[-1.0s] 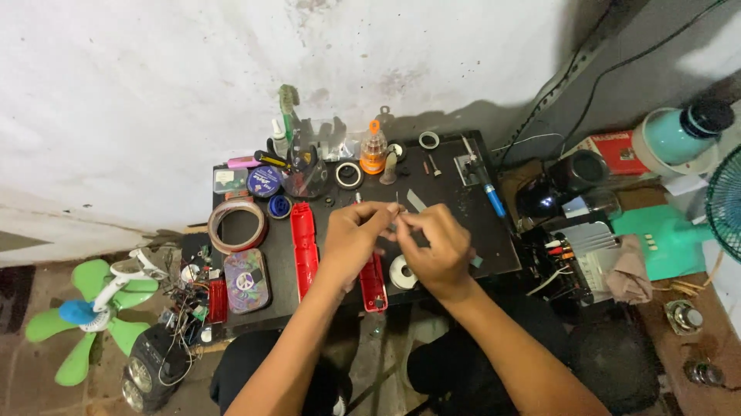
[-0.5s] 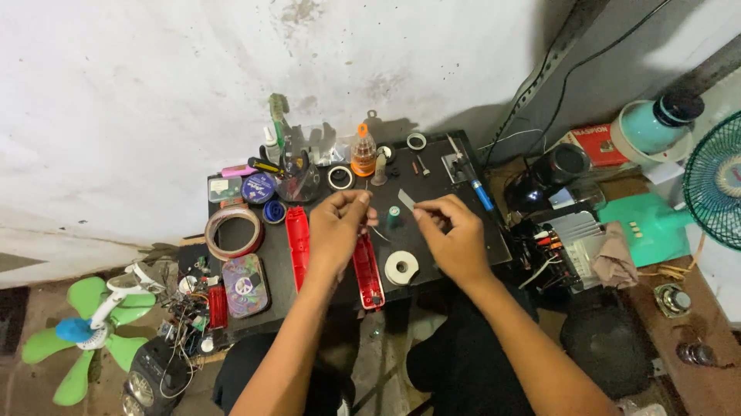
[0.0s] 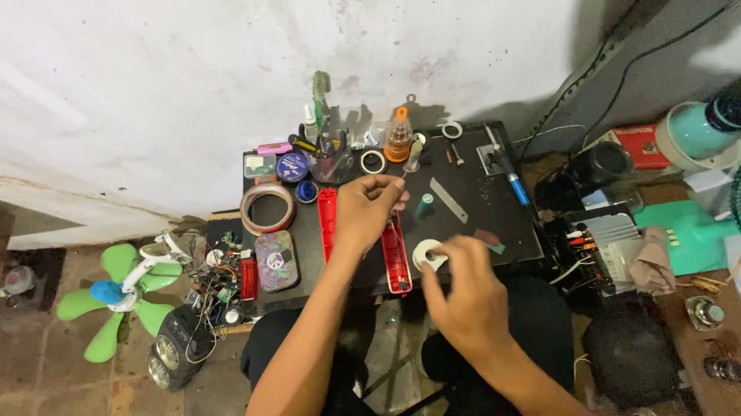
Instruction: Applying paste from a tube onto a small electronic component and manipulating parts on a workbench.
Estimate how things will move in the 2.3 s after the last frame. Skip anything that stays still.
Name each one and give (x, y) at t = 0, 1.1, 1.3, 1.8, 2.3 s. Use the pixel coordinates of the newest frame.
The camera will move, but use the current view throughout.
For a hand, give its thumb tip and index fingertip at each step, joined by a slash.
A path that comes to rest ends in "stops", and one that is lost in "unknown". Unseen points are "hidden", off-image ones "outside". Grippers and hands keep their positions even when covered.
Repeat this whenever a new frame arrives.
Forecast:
red plastic casing half with metal contact: (395, 254) (395, 254) (387, 258) (372, 266) (371, 267)
right hand: (425, 265)/(436, 252) (383, 285)/(405, 254) (376, 289)/(397, 257) (361, 295)/(381, 260) (358, 296)/(383, 259)

